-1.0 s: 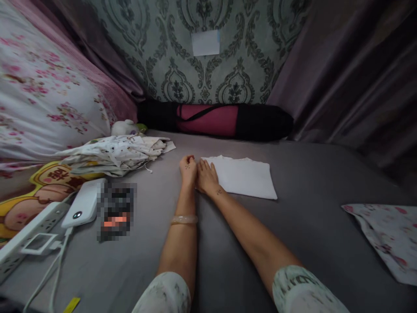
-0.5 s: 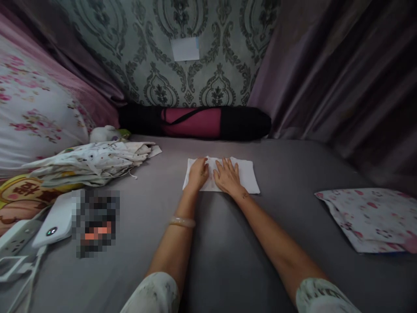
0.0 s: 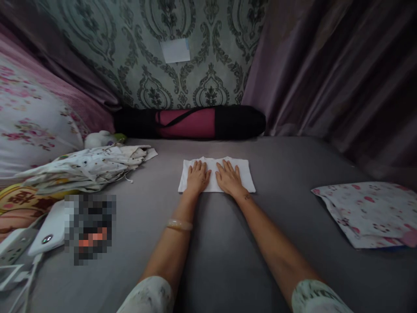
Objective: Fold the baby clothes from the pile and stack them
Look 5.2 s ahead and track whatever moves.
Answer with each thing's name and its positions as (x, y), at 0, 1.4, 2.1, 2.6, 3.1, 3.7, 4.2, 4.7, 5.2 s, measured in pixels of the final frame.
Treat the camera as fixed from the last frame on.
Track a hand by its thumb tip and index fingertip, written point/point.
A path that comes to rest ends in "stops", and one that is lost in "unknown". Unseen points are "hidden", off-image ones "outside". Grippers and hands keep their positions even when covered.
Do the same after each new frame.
folded plain white baby garment: (216, 176) (216, 176) (216, 175) (218, 169) (223, 180) (221, 193) stops
left hand: (209, 170)/(204, 162) (197, 168)/(191, 163) (191, 165)/(194, 163) (189, 156)/(191, 155) (186, 178)/(190, 176) (180, 209)/(191, 207) (217, 184)/(218, 175) (219, 184)/(216, 174) (208, 180)/(199, 173)
right hand: (217, 172)/(218, 163) (232, 167)/(238, 161) (239, 163)/(236, 161) (247, 157)/(244, 156) (261, 180)/(255, 179) (267, 210)/(253, 207) (221, 186)/(219, 175) (221, 186)/(218, 176) (233, 181)/(236, 172)

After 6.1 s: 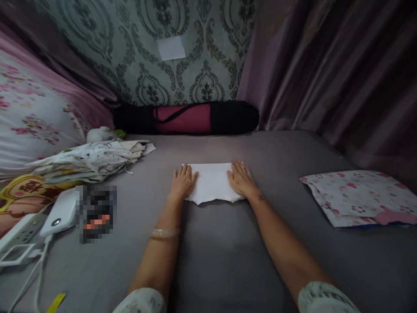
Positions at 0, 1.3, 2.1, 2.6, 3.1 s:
left hand: (197, 172)/(192, 165) (210, 175)/(204, 168) (193, 165)/(197, 167) (187, 165)/(191, 163) (182, 165)/(186, 162)
right hand: (229, 170)/(232, 162) (219, 175)/(222, 165) (204, 178)/(208, 167) (201, 176)/(205, 167) (194, 175)/(199, 166)

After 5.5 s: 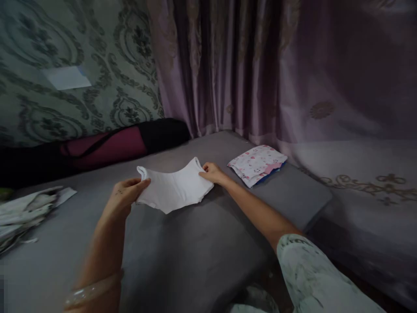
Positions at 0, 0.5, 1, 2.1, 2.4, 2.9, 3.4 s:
folded plain white baby garment: (173, 189) (245, 158) (260, 154) (255, 161) (259, 161) stops
left hand: (152, 181)/(149, 183) (226, 155)/(223, 157) (247, 160)/(242, 161) (251, 174)/(243, 173) (248, 179)/(241, 178) (181, 194)/(179, 193) (153, 206)/(151, 207)
right hand: (201, 174)/(201, 172) (264, 144)/(264, 141) (275, 137)/(277, 134) unknown

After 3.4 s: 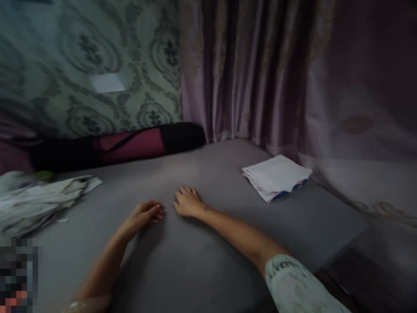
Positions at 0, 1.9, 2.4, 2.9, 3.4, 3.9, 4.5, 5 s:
white printed long-sleeve baby shirt: (29, 202) outside (83, 157) (140, 177) (149, 186) (162, 182) (164, 179) (155, 187)
left hand: (165, 205)/(162, 207) outside (60, 127)/(55, 129) (137, 148)/(137, 151) (141, 165)/(148, 164) (155, 179)/(152, 169) (148, 173)/(152, 173) (134, 171)/(138, 170)
right hand: (173, 203)/(176, 197) (153, 211)/(154, 201) (153, 209)/(152, 201) (177, 164)/(176, 161) (168, 167)/(166, 168) (177, 160)/(178, 160) (183, 161)/(181, 158) (182, 167)/(179, 165)

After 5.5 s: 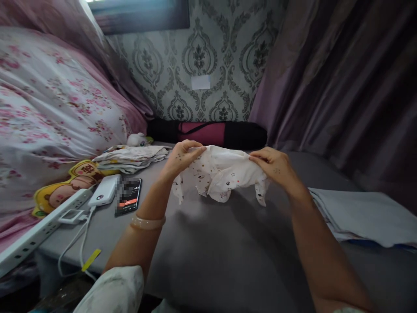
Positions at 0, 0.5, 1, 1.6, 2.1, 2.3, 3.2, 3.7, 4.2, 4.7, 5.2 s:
white printed long-sleeve baby shirt: (223, 171) (227, 168) (235, 164) (239, 159) (238, 165) (239, 161) (225, 207) (224, 185) (223, 175) (225, 177) (226, 177)
left hand: (205, 148)/(205, 150) (206, 138)/(203, 141) (209, 143)/(207, 144) (210, 139)/(208, 141) (210, 136)/(210, 140) (207, 129)/(209, 133) (205, 174)/(205, 177) (207, 166)/(205, 168) (209, 161)/(208, 159) (218, 171)/(215, 165) (245, 186)/(243, 182)
right hand: (251, 157)/(248, 157) (257, 138)/(256, 142) (261, 147)/(261, 148) (265, 143)/(265, 146) (258, 139)/(258, 143) (266, 132)/(262, 134) (243, 179)/(243, 182) (238, 169)/(239, 171) (238, 163)/(237, 164) (235, 167)/(235, 162) (264, 190)/(264, 185)

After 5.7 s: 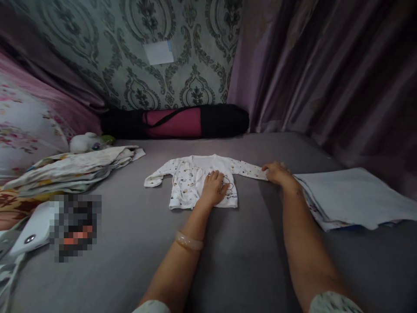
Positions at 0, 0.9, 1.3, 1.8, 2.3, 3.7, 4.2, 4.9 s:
left hand: (227, 185)/(223, 175) (220, 182)/(222, 179) (190, 166)/(191, 161) (149, 177)/(146, 176) (148, 174)/(153, 172) (139, 171)/(145, 163) (142, 173)/(146, 165) (146, 177)/(149, 169)
right hand: (269, 174)/(261, 172) (228, 166)/(231, 158) (225, 169)/(230, 160) (224, 169)/(230, 160) (224, 156)/(226, 158) (162, 167)/(167, 161) unknown

